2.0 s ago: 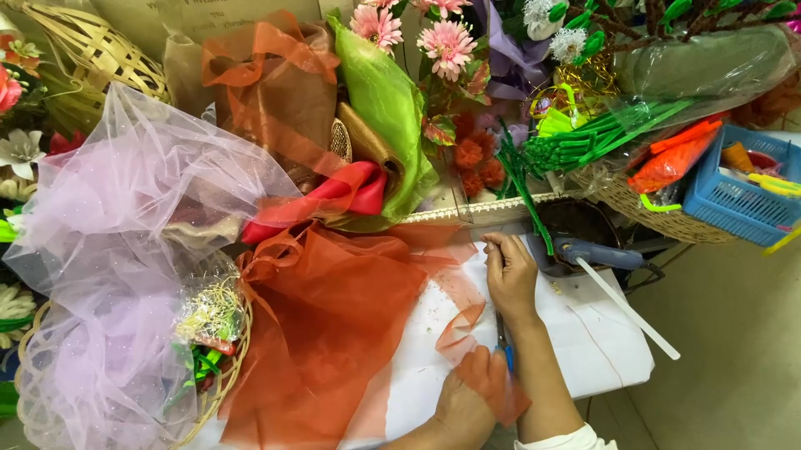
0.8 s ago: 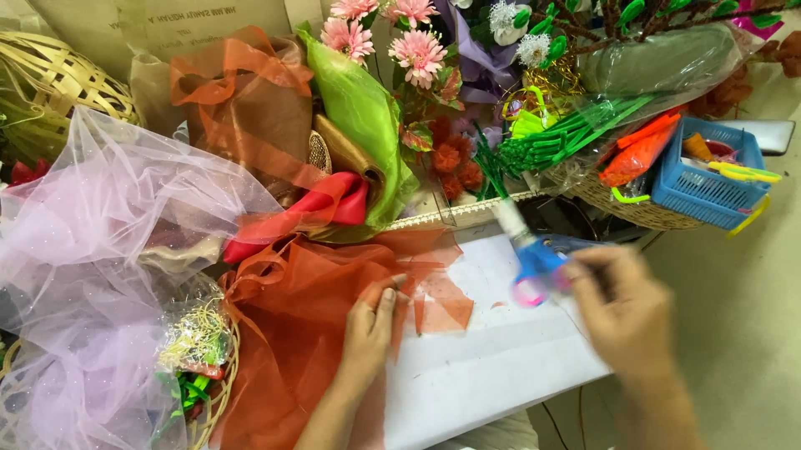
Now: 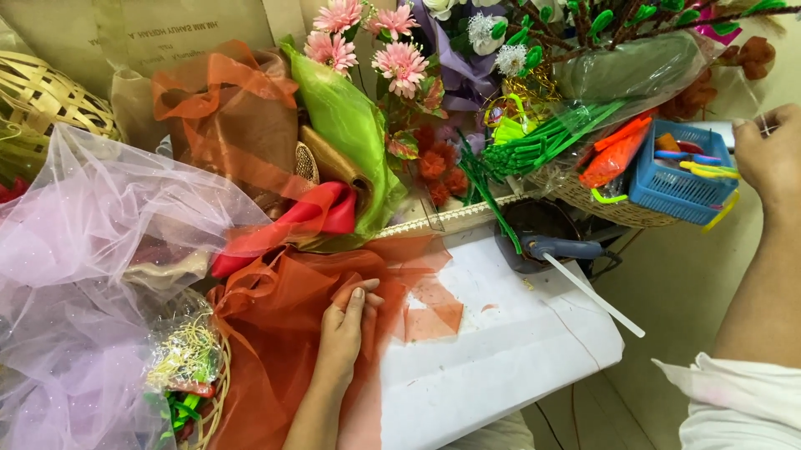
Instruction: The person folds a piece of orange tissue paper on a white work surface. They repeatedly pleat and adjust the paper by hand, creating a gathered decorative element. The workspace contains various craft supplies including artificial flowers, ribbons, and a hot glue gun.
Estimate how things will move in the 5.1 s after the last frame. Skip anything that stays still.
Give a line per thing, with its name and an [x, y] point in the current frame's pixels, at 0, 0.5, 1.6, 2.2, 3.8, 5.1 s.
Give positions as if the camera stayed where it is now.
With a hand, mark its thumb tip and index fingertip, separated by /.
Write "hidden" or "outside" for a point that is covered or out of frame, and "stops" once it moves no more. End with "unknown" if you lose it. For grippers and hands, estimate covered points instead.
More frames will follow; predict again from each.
sheer orange fabric strip: [419, 304] [399, 265] [310, 211] [309, 236] [355, 259] [359, 261]
thin needle with thread: [762, 121] hidden hidden [421, 214] hidden hidden
left hand: [358, 291]/[376, 282] [369, 232]/[392, 206] [309, 209]/[325, 183] [206, 224]/[186, 191] [386, 269]/[400, 250] unknown
right hand: [740, 117]/[757, 126] [501, 256]/[480, 247] [396, 253]/[401, 256] [418, 236]/[419, 235] [392, 267]/[390, 271] [409, 287]/[402, 282]

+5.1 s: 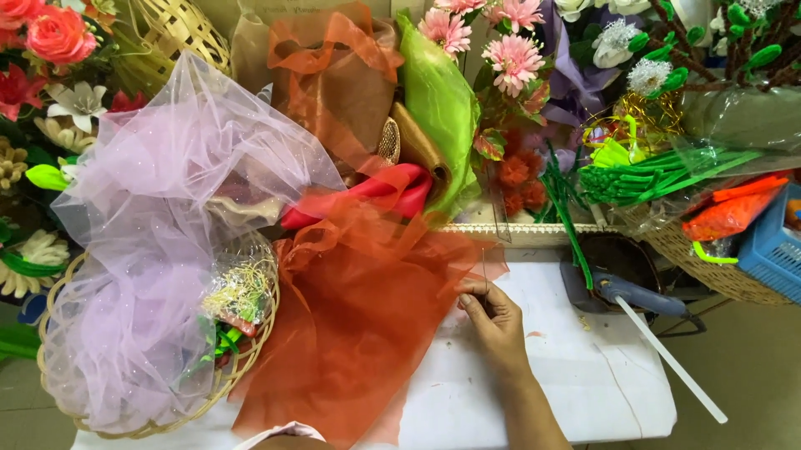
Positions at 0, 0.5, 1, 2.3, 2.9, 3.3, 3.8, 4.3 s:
sheer orange fabric strip: [419, 256] [419, 257] [422, 257] [421, 250] [411, 237] [412, 235] [418, 238] [420, 241]
right hand: [463, 297]/[457, 289] [462, 299]/[455, 292] [460, 300]/[454, 293] [452, 278]/[453, 269] [468, 265]/[452, 256] [470, 274]/[447, 275] [465, 279]/[448, 274] [461, 287]/[447, 263]

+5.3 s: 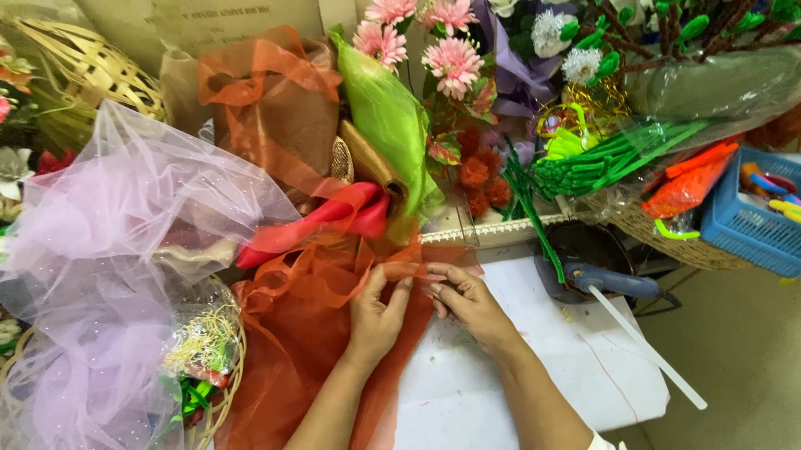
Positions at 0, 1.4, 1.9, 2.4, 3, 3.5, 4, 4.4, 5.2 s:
sheer orange fabric strip: [386, 259] [383, 268] [399, 279] [398, 278] [406, 279] [405, 278] [402, 276] [404, 279] [393, 250]
left hand: [409, 278]/[415, 270] [400, 281]/[408, 273] [409, 287]/[417, 278] [411, 286]/[421, 279] [415, 287]/[429, 281] [420, 291]/[431, 283] [418, 290]/[438, 277] [421, 290]/[432, 283] [409, 277]/[391, 231]
right hand: [435, 287]/[422, 268] [425, 293]/[409, 275] [429, 289]/[416, 271] [428, 286]/[419, 277] [424, 291]/[417, 280] [422, 287]/[416, 284] stops

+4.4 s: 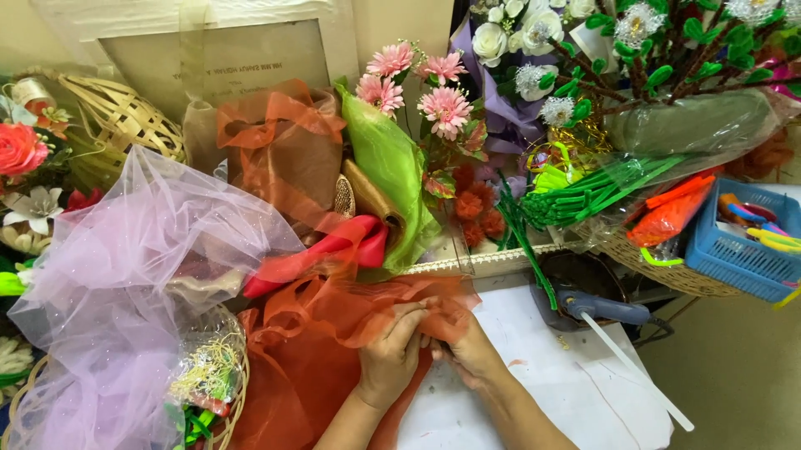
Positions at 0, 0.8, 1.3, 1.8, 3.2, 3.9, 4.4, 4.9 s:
sheer orange fabric strip: [400, 306] [391, 279] [314, 257] [320, 251] [320, 258] [321, 258] [327, 259] [332, 267]
left hand: [416, 317]/[427, 309] [406, 305]/[389, 260] [340, 250]/[294, 204] [256, 167]/[221, 182] [410, 307]/[404, 303] [414, 310]/[407, 304] [410, 305]/[407, 299] [416, 317]/[417, 310]
right hand: [417, 318]/[420, 314] [423, 323]/[417, 314] [426, 327]/[417, 318] [434, 324]/[428, 320] [424, 328]/[417, 319] stops

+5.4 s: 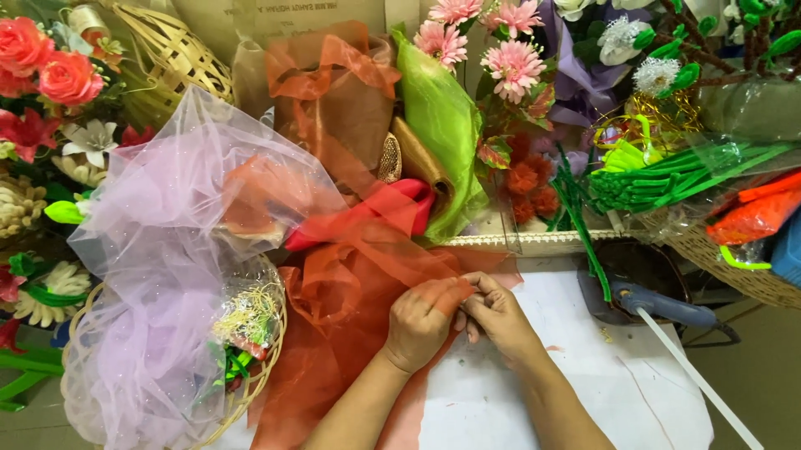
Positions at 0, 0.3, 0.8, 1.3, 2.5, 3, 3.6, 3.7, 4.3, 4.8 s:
left hand: [462, 293]/[467, 287] [461, 297]/[470, 287] [464, 298]/[469, 287] [452, 296]/[464, 287] [461, 298]/[469, 298] [451, 284]/[454, 271] [459, 289]/[469, 287] [458, 288]/[470, 289] [458, 287]/[468, 287] [456, 288]/[460, 279]

